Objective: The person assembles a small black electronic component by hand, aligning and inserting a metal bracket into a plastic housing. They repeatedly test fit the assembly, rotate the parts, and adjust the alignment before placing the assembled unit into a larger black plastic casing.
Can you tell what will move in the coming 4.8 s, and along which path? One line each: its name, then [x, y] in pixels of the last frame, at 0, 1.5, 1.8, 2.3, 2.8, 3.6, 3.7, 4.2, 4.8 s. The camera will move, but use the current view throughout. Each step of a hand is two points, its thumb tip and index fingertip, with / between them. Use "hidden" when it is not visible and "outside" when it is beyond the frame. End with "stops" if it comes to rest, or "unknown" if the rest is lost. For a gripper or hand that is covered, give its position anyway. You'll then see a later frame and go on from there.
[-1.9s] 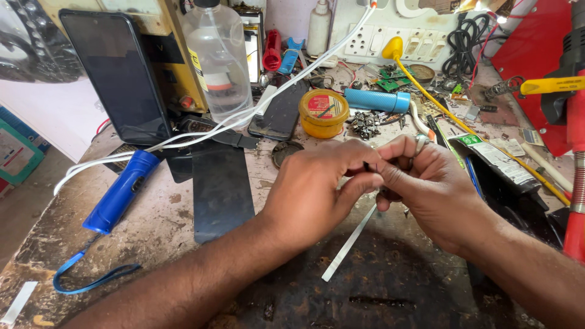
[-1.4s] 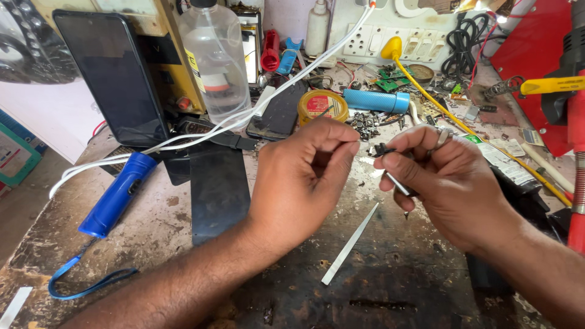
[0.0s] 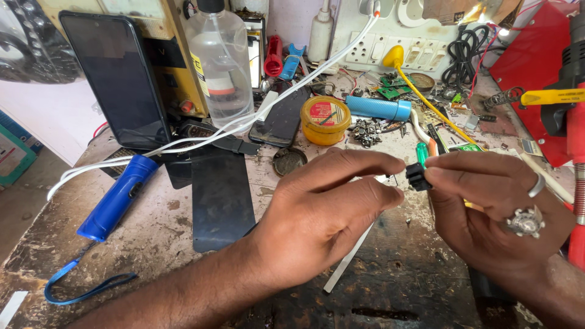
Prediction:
small black plastic blade holder: [417, 177] [415, 191] [413, 187] [406, 186] [366, 158] [362, 158] [363, 159] [374, 168] [372, 169]
small metal cutter blade: hidden hidden hidden hidden [397, 172] [394, 167] [396, 168] [391, 163] [388, 162]
large rounded metal blade plate: hidden hidden hidden hidden [411, 184] [413, 187] [420, 193] stops
left hand: [384, 204]/[392, 198] [391, 225]/[399, 210] [387, 221]/[397, 209] [391, 208]/[401, 181] [359, 169]/[357, 162] [356, 168]/[354, 160] [357, 169]/[355, 160] [367, 178]/[364, 169] [367, 180]/[364, 170]
right hand: [428, 177]/[441, 177] [426, 196]/[435, 192] [425, 194]/[434, 186] [414, 184]/[424, 181] [411, 164]/[395, 143] [410, 166]/[396, 154] [414, 163]/[398, 162] [414, 162]/[407, 154] [412, 166]/[401, 155]

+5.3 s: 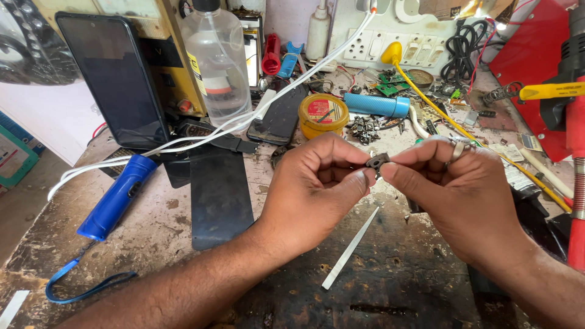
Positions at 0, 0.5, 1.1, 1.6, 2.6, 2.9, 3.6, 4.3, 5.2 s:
small black plastic blade holder: [370, 165] [370, 168] [367, 165] [361, 163] [364, 148] [375, 158] [374, 161] [373, 165] [393, 162]
small metal cutter blade: [378, 162] [377, 167] [375, 166] [370, 163] [370, 146] [383, 157] [381, 162] [382, 167] [400, 162]
large rounded metal blade plate: [415, 205] [417, 215] [421, 219] [403, 190] [382, 167] [383, 172] [382, 177] [383, 182] [397, 167]
left hand: [370, 179]/[365, 166] [369, 182]/[363, 172] [363, 176]/[363, 168] [359, 172]/[357, 164] [358, 163]/[357, 154] [367, 170]/[369, 161] [365, 172]/[367, 167] [365, 174]/[366, 168] [382, 195]/[386, 165]
right hand: [393, 175]/[394, 170] [389, 178]/[392, 176] [392, 179]/[389, 173] [403, 166]/[391, 151] [399, 181]/[395, 144] [399, 181]/[399, 159] [403, 182]/[407, 169] [403, 191]/[410, 181] [410, 173]/[421, 160]

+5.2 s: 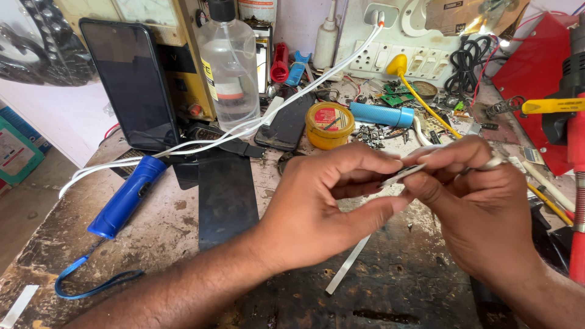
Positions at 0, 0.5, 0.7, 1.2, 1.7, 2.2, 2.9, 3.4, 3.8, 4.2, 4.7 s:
small black plastic blade holder: [399, 171] [388, 166] [388, 165] [397, 185] [396, 179] stops
small metal cutter blade: [405, 171] [399, 170] [398, 169] [408, 184] hidden hidden hidden [401, 180] [401, 181] hidden hidden
large rounded metal blade plate: [402, 175] [399, 173] [398, 171] [396, 189] [391, 183] [387, 180] [384, 178] [385, 180] [385, 179] [385, 180] [381, 177]
left hand: [387, 202]/[392, 173] [370, 193]/[386, 177] [375, 191]/[386, 176] [379, 214]/[389, 202] [395, 223]/[397, 191] [376, 187]/[387, 157] [374, 181]/[383, 159] [370, 181]/[382, 161] [371, 182]/[377, 162] [369, 178]/[378, 155] [374, 190]/[378, 160]
right hand: [414, 182]/[425, 169] [427, 184]/[425, 154] [431, 184]/[427, 147] [420, 196]/[409, 167] [418, 192]/[406, 171] [414, 191]/[404, 174] [405, 200]/[400, 176] [404, 204]/[400, 182] [406, 206]/[402, 178] [408, 204]/[404, 173] [405, 203]/[404, 183]

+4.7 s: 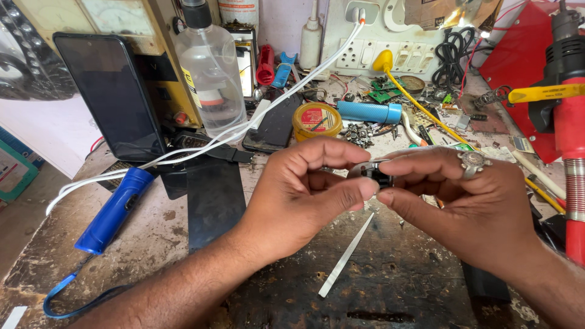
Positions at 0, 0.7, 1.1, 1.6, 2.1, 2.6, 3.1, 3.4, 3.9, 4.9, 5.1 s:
small black plastic blade holder: [381, 178] [380, 177] [374, 180] [371, 179] [373, 181] [371, 183] [374, 195] [374, 199] [374, 201] [374, 206] [373, 207]
small metal cutter blade: hidden [389, 178] [383, 181] [381, 177] [381, 179] [381, 180] [380, 188] [380, 192] hidden hidden hidden
large rounded metal blade plate: [369, 175] [368, 174] [365, 178] [365, 178] [367, 179] [366, 180] [366, 186] [368, 190] [387, 200] [375, 199] [375, 200]
left hand: [362, 190]/[364, 159] [365, 193]/[367, 160] [366, 195]/[365, 166] [363, 194]/[359, 164] [363, 196]/[362, 167] [363, 200]/[361, 169] [366, 212]/[364, 178] [366, 215]/[366, 183] [371, 219]/[364, 205] [369, 222]/[366, 193] [368, 222]/[367, 195]
right hand: [396, 200]/[393, 180] [397, 200]/[413, 207] [389, 204]/[400, 200] [398, 206]/[442, 227] [391, 203]/[421, 216] [390, 206]/[392, 177] [404, 202]/[411, 159] [401, 203]/[400, 182] [403, 211]/[406, 190] [397, 206]/[400, 188] [397, 205]/[401, 192]

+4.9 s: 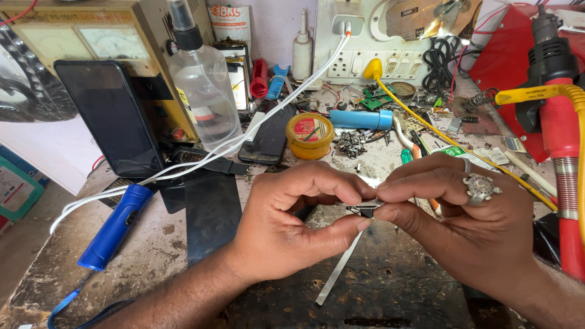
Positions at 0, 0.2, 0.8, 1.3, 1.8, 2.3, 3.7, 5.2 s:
small black plastic blade holder: [365, 212] [364, 213] [365, 213] [362, 196] [361, 181] [368, 187] [363, 178] [299, 132]
small metal cutter blade: hidden hidden hidden [367, 187] [366, 175] [370, 178] [362, 172] hidden
large rounded metal blade plate: [366, 206] [365, 206] [366, 207] [358, 190] [359, 180] [365, 190] [362, 183] [303, 133]
left hand: [361, 228]/[356, 200] [360, 228]/[357, 202] [360, 225]/[355, 200] [358, 214]/[354, 183] [354, 197]/[358, 162] [350, 193]/[359, 166] [348, 197]/[355, 166] [287, 133]/[295, 123]
right hand: [388, 212]/[389, 193] [388, 210]/[391, 197] [387, 212]/[387, 195] [386, 200]/[383, 186] [379, 198]/[370, 174] [386, 196]/[371, 176] [380, 197]/[374, 162] [313, 255]/[297, 200]

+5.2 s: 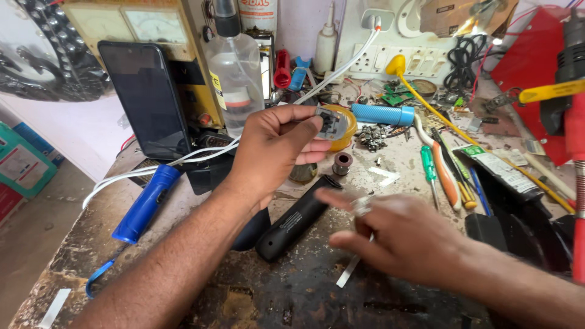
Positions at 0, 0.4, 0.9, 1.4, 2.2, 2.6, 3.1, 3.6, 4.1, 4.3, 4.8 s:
small black plastic blade holder: [326, 123] [317, 114] [327, 116] [329, 126] [351, 121] [374, 139] hidden hidden hidden hidden hidden
large rounded metal blade plate: [330, 124] [319, 115] [330, 117] [332, 127] [351, 116] [377, 128] [379, 133] [382, 136] [381, 136] stops
black trimmer body: [298, 218] [304, 219] [410, 158] [422, 157] [402, 169] [412, 168] [411, 168] [414, 167] [416, 163] stops
left hand: [316, 123]/[322, 115] [304, 112]/[309, 106] [316, 117]/[322, 109] [319, 126]/[325, 120] [340, 133]/[345, 106] [350, 147]/[358, 124] [350, 154]/[359, 128] [347, 156]/[361, 131] [346, 155]/[359, 133] [344, 152]/[360, 131] [348, 151]/[361, 128]
right hand: [335, 241]/[320, 189] [280, 225]/[309, 214] [386, 191]/[400, 149] [415, 177]/[417, 134] [412, 198]/[406, 162] [421, 191]/[427, 155] [419, 192]/[426, 153] [422, 191]/[429, 152] [419, 188]/[426, 150] stops

